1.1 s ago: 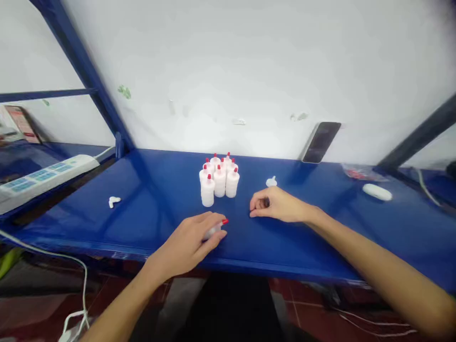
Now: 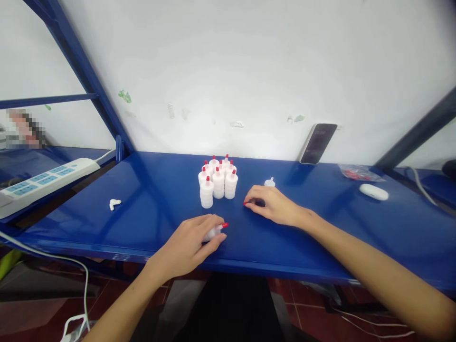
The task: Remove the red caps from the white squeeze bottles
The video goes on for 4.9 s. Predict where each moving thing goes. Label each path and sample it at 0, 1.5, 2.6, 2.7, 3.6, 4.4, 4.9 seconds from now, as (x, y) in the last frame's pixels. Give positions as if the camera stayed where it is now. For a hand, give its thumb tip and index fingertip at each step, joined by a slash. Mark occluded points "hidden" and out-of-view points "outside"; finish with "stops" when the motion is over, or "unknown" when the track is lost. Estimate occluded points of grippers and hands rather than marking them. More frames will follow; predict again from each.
stack of white nozzle tops: (212, 233) (213, 233) (224, 240) (221, 241) (218, 245) (218, 245) (215, 240)
white nozzle top: (217, 229) (218, 231) (226, 238) (226, 239) (222, 243) (222, 244) (229, 229)
small red cap: (245, 202) (247, 206) hidden hidden (252, 210) stops
small red cap: (225, 225) (226, 226) (233, 235) hidden hidden (254, 211) (254, 211)
left hand: (223, 236)/(226, 228) (224, 236)/(226, 229) (231, 242)/(228, 236) (233, 244)/(224, 243) (229, 246)/(226, 244) (232, 246)/(228, 244) (233, 251)/(233, 218)
right hand: (248, 205)/(245, 206) (252, 207)/(246, 212) (229, 236)/(241, 233) (227, 240)/(238, 236) (260, 205)/(268, 206) (255, 217)/(260, 213) (239, 229)/(240, 230)

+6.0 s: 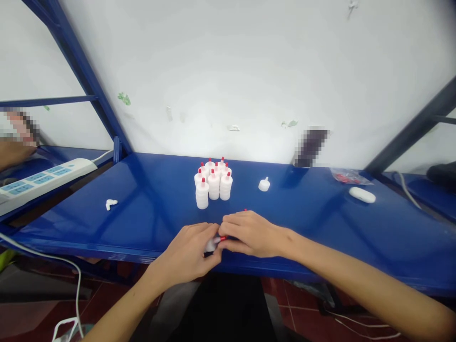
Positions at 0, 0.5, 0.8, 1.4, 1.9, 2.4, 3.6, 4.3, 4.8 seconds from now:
stack of white nozzle tops: (211, 245) (207, 246) (202, 237) (214, 234) (208, 239) (212, 234) (220, 242) (220, 234) (218, 232)
white nozzle top: (214, 243) (211, 244) (206, 232) (218, 231) (253, 180) (266, 181) stops
white nozzle top: hidden hidden hidden hidden (210, 236) (214, 233) (224, 241) (223, 233) (222, 232)
small red cap: (223, 238) (245, 211) (255, 199) (252, 204) (248, 209) (248, 209) (248, 209) hidden hidden
small red cap: hidden hidden hidden hidden (218, 231) (218, 231) hidden (251, 209) (250, 210)
left hand: (219, 244)/(216, 247) (216, 241)/(219, 243) (214, 232)/(211, 238) (224, 237)/(224, 231) (224, 238)/(223, 218) (212, 230)/(212, 241) (221, 242)/(229, 244) (223, 237)/(231, 235) (223, 236)/(226, 240)
right hand: (219, 245)/(225, 241) (251, 199)/(256, 202) (255, 203)/(260, 205) (236, 222)/(238, 219) (260, 181)/(262, 184) (269, 174)/(273, 175) (255, 197)/(258, 203) (259, 211)/(255, 213) (232, 234)/(235, 229)

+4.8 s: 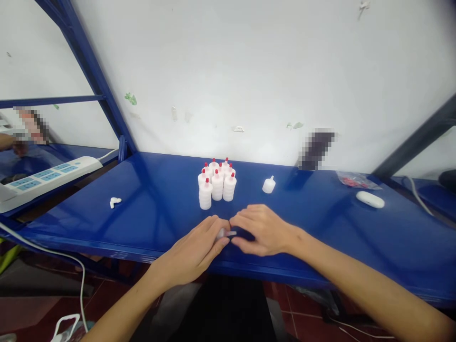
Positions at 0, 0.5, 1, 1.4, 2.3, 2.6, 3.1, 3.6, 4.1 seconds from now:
stack of white nozzle tops: (221, 234) (217, 230) (217, 229) (219, 236) (219, 240) (220, 244) (221, 245) (222, 245) (217, 236)
white nozzle top: (224, 234) (279, 172) (269, 182) stops
small red cap: hidden (225, 226) (230, 234) (232, 234) hidden hidden hidden (253, 209) hidden
left hand: (226, 238)/(229, 242) (222, 236)/(231, 223) (226, 239)/(234, 236) (232, 245)/(228, 232) (219, 239)/(233, 225) (227, 243)/(232, 235) (227, 245)/(233, 237) (228, 245)/(233, 237) (230, 241)/(226, 232)
right hand: (235, 236)/(238, 231) (284, 165)/(286, 175) (268, 174)/(278, 180) (228, 236)/(234, 233) (254, 195)/(264, 207) (254, 200)/(267, 208) (251, 203)/(265, 210) (252, 198)/(261, 210) (230, 233)/(233, 232)

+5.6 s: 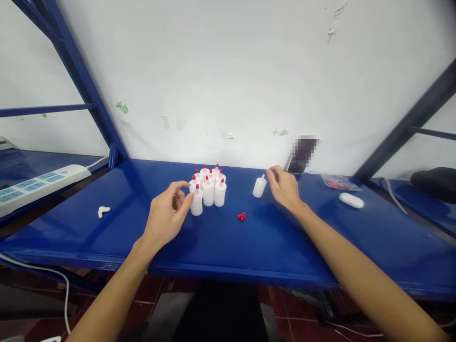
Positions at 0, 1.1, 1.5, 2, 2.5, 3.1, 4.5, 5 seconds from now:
stack of white nozzle tops: (197, 203) (196, 219) (206, 228) (211, 232) (214, 234) (196, 234) (200, 236) (202, 236)
white nozzle top: (197, 195) (198, 212) (209, 223) (214, 228) (217, 231) (201, 231) (204, 233) (206, 233)
small red cap: (197, 187) (198, 207) (213, 219) (220, 223) (225, 226) (210, 227) (214, 228) (216, 227)
left hand: (193, 195)/(190, 189) (199, 215)/(200, 212) (204, 224)/(214, 223) (207, 229)/(215, 224) (214, 234)/(219, 234) (204, 237)/(204, 233) (207, 236)/(210, 229) (210, 237)/(213, 231)
right hand: (267, 171)/(266, 175) (295, 165)/(297, 171) (295, 165)/(296, 171) (296, 165)/(303, 175) (296, 163)/(303, 176) (245, 210)/(249, 208) (305, 166)/(304, 161) (235, 225)/(240, 211)

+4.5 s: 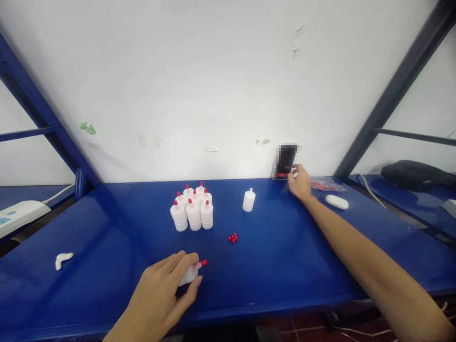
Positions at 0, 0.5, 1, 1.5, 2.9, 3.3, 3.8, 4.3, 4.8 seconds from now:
stack of white nozzle tops: (189, 274) (192, 274) (196, 287) (193, 278) (192, 276) (192, 275) (192, 274) (194, 272) (188, 278)
white nozzle top: (193, 271) (196, 271) (200, 284) (197, 274) (197, 272) (196, 273) (196, 271) (199, 269) (201, 269)
small red cap: (204, 263) (206, 262) (223, 248) (236, 237) stops
left hand: (197, 275)/(200, 265) (201, 276)/(203, 266) (202, 283)/(205, 284) (200, 277)/(206, 267) (201, 275)/(204, 267) (200, 277)/(203, 268) (201, 274)/(205, 265) (203, 277)/(207, 263) (205, 280)/(208, 257)
right hand: (291, 173)/(290, 168) (228, 257)/(232, 237) (204, 291)/(219, 280) (242, 233)/(246, 236) (281, 172)/(285, 164) (283, 174)/(287, 168) (281, 176)/(284, 170) (227, 250)/(238, 250) (214, 269)/(219, 275)

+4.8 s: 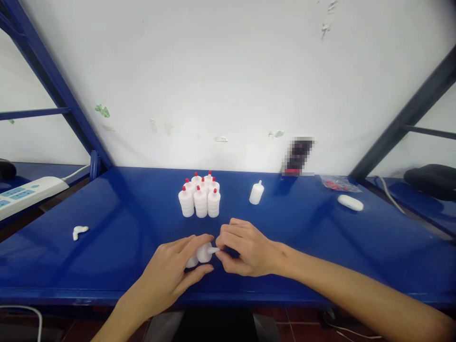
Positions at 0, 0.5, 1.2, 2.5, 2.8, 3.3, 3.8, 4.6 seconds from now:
stack of white nozzle tops: (193, 259) (192, 248) (194, 265) (198, 268) (198, 268) (197, 270) (197, 269) (198, 264)
white nozzle top: (205, 253) (282, 182) hidden (264, 201) (264, 201) (264, 201) (264, 201) hidden
white nozzle top: hidden (196, 244) (199, 261) (203, 264) (203, 265) (205, 267) (233, 250) (267, 197)
small red cap: hidden (202, 236) (206, 256) (251, 223) (247, 226) hidden hidden (245, 225)
left hand: (210, 263)/(213, 243) (204, 250)/(206, 243) (207, 265)/(209, 256) (207, 265)/(210, 262) (208, 266)/(209, 262) (221, 284)/(220, 242) (220, 281)/(220, 245) (208, 264)/(214, 254)
right hand: (219, 253)/(223, 259) (289, 178)/(291, 186) (250, 206)/(267, 210) (253, 225)/(259, 229) (253, 227)/(254, 229) (223, 264)/(226, 272) (244, 246)/(245, 251) (272, 186)/(283, 197)

